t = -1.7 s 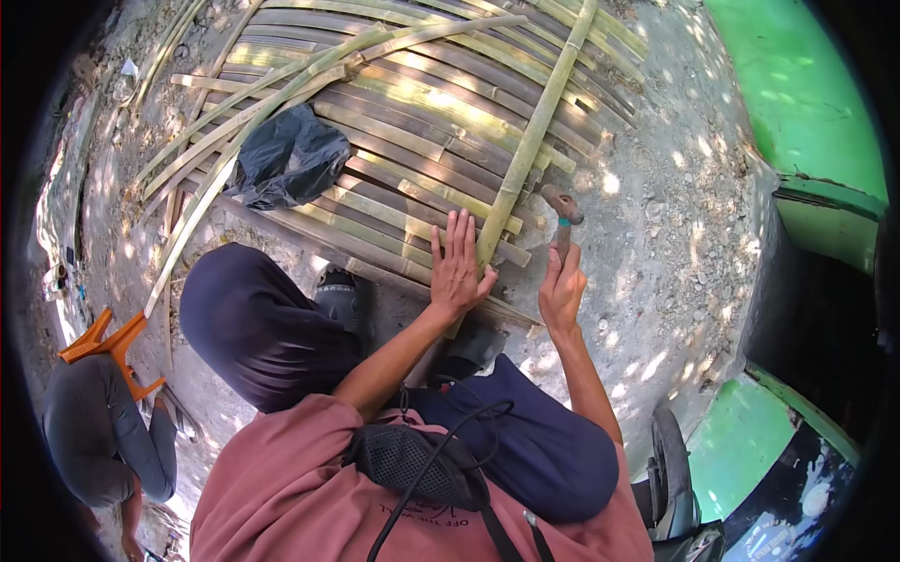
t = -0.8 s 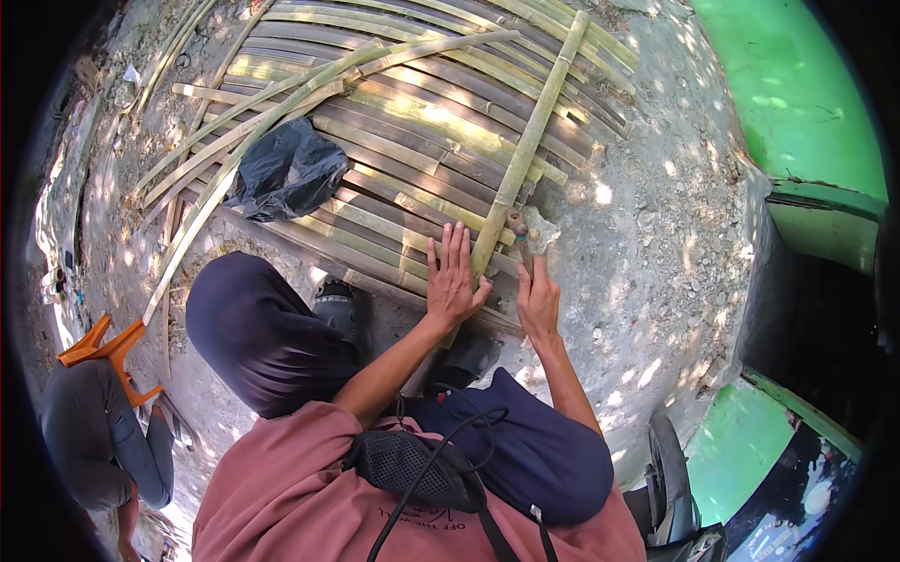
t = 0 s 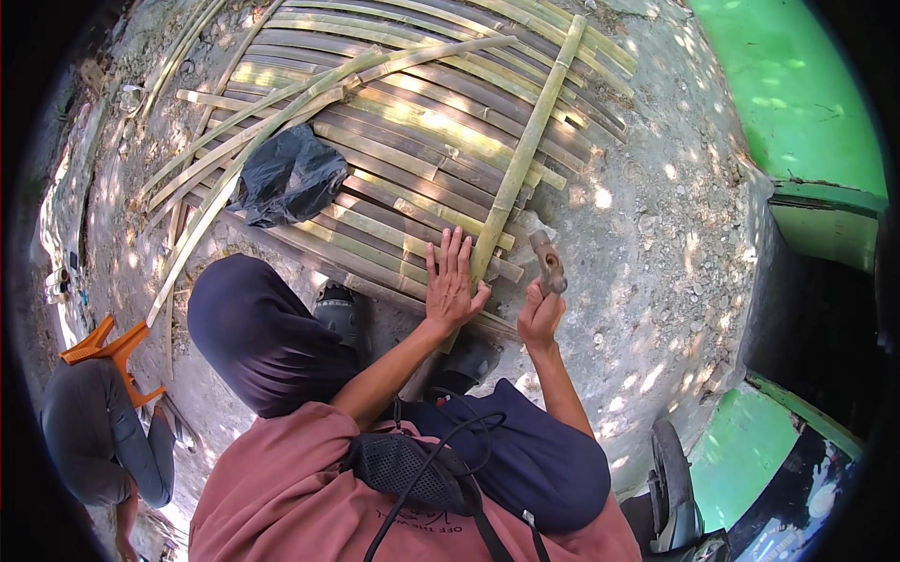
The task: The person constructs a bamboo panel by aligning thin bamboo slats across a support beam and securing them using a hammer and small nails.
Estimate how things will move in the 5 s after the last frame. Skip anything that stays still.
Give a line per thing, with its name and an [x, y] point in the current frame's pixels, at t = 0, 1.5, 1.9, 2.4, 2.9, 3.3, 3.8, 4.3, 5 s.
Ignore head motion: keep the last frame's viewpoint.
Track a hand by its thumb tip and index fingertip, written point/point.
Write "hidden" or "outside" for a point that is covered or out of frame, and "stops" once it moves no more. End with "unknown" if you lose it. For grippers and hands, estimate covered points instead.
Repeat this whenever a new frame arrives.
hammer with teal handle: [548, 278] [536, 265] [519, 272] [553, 327] [543, 333] [545, 335] [546, 337] [548, 337] [519, 293]
left hand: [483, 286]/[466, 235] [487, 287]/[472, 241] [486, 286]/[472, 241] [426, 220]/[421, 202] [419, 223]/[418, 208] [382, 191]/[373, 179] [375, 202]/[365, 189] [378, 203]/[370, 191] [384, 194]/[380, 172]
right hand: [527, 282]/[532, 280] [529, 280]/[534, 280] [525, 281]/[528, 282] [545, 335]/[543, 340] [536, 340]/[532, 347] [539, 341]/[534, 346] [538, 344]/[533, 349] [538, 344]/[533, 349] [518, 310]/[520, 303]

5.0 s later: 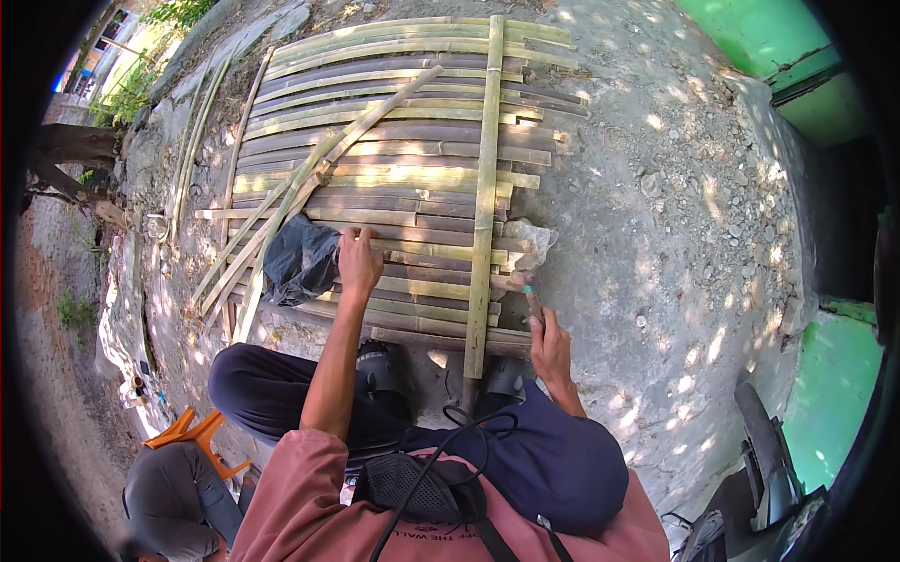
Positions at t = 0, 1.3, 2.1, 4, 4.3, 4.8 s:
hammer with teal handle: [533, 302] [537, 255] [506, 248] [565, 238] [555, 257] [551, 254]
left hand: [385, 251]/[374, 233] [465, 271]/[448, 236] [463, 270]/[447, 236] [461, 224]/[461, 213] [462, 233]/[459, 220] [462, 231]/[459, 223]
right hand: [535, 318]/[538, 311] [524, 273]/[531, 265] [508, 263]/[516, 260] [564, 238]/[553, 249] [552, 261]/[544, 269] [546, 253]/[542, 261]

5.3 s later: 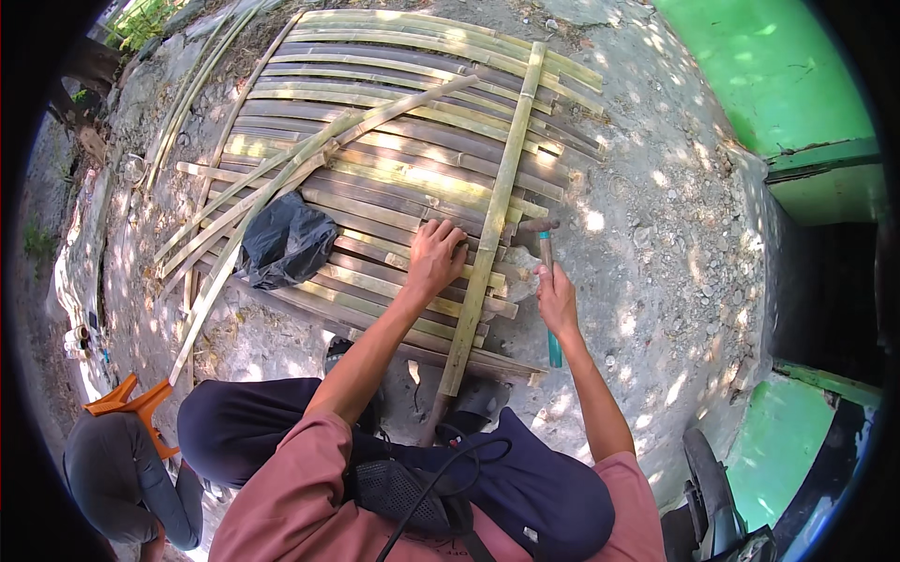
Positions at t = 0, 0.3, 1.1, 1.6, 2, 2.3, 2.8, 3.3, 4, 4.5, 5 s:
hammer with teal handle: [547, 266] [550, 258] [548, 278] [547, 276] [547, 269] [531, 264] [537, 262] [553, 257] [535, 263] [521, 251] [520, 253]
left hand: [464, 247]/[462, 239] [459, 242]/[459, 234] [462, 241]/[461, 219] stops
right hand: [542, 268]/[534, 277] [548, 257]/[536, 266] [544, 267]/[534, 274] [545, 261]/[534, 267] [544, 252]/[537, 258] [532, 244]/[526, 249] [545, 242]/[539, 246] [557, 239]/[551, 245] [536, 241]/[522, 242] [520, 230]/[512, 235] [520, 219]/[516, 230]

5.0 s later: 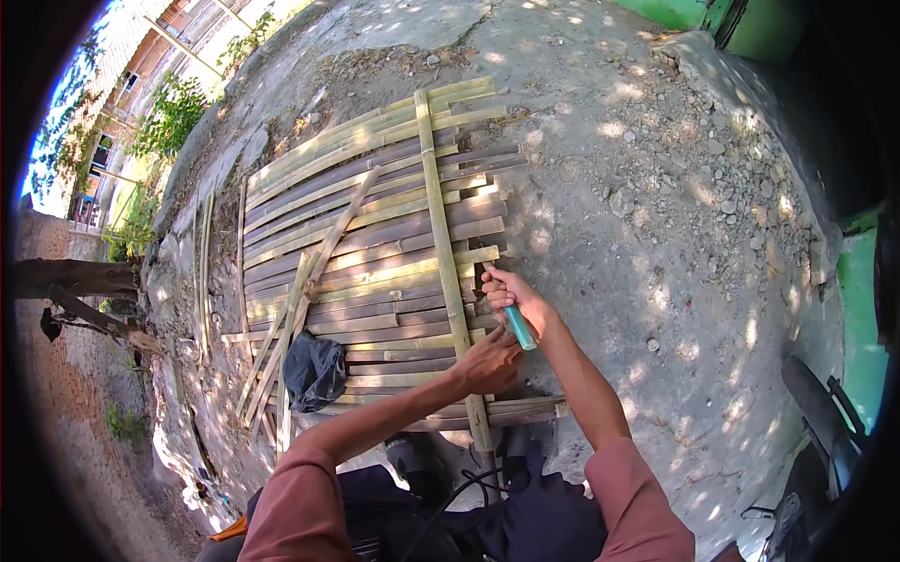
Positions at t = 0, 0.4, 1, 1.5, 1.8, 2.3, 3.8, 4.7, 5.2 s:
hammer with teal handle: [502, 296] [511, 290] [552, 283] [512, 294] [529, 285] [521, 270] [518, 258] [536, 232] [531, 233]
left hand: [515, 371]/[513, 362] [505, 339]/[516, 328] [495, 301]/[477, 297] [479, 308]/[462, 304] [473, 306]/[465, 304] [468, 305]/[464, 304] [504, 329]/[491, 294] stops
right hand: [487, 267]/[487, 279] [491, 264]/[492, 275] [547, 265]/[538, 272] [503, 272]/[496, 280] [515, 255]/[508, 263] [509, 239]/[491, 245] [524, 265]/[510, 249] [509, 232]/[531, 225] [505, 236]/[525, 224]

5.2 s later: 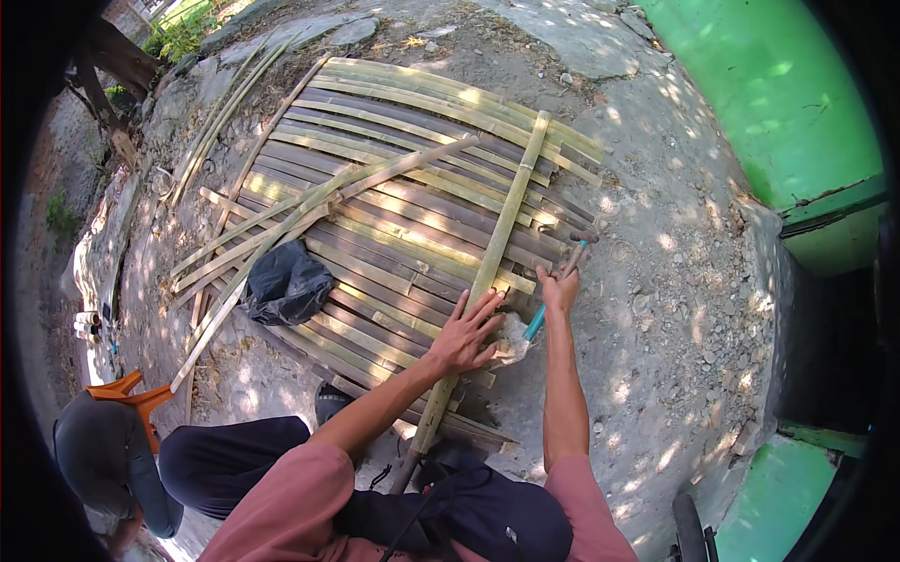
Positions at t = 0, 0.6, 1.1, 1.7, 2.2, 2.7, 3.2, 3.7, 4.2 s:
hammer with teal handle: [561, 278] [565, 273] [558, 251] [518, 266] [525, 273] [555, 363] [489, 393] [474, 387] [476, 397]
right hand: [538, 266]/[560, 267] [542, 266]/[560, 269] [552, 257]/[553, 266] [518, 267]/[527, 270] [521, 277]/[527, 288] [546, 365]/[548, 374] [490, 407]/[494, 397] [481, 411]/[488, 405] [488, 413]/[488, 404]

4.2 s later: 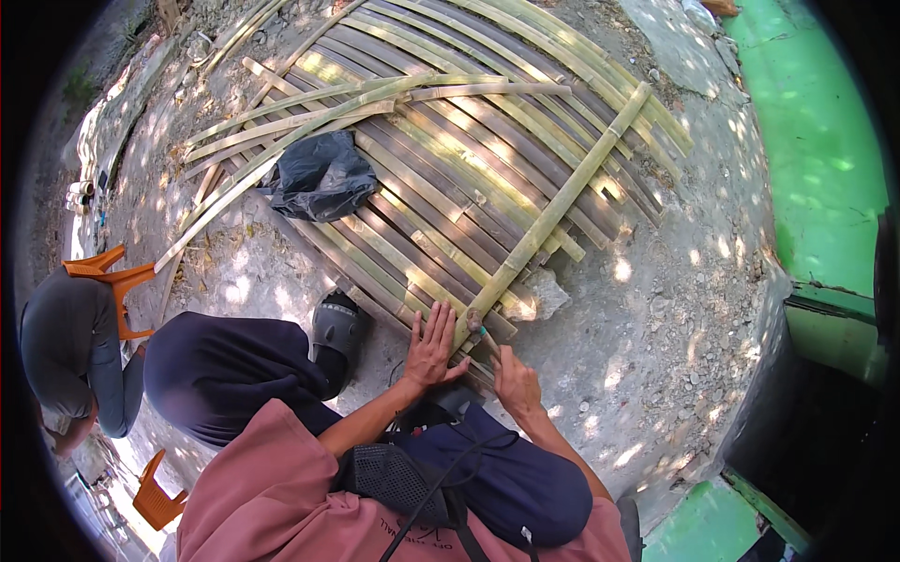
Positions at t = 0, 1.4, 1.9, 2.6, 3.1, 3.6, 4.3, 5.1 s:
hammer with teal handle: [489, 343] [557, 358] [556, 366] [569, 362] [560, 363] [526, 340] [523, 302] [480, 341]
right hand: [496, 363]/[500, 354] [547, 361]/[545, 363] [548, 370]/[543, 372] [558, 366]/[553, 368] [551, 366]/[553, 373] [514, 350]/[519, 359] [517, 324]/[525, 321] [473, 360]/[479, 359]

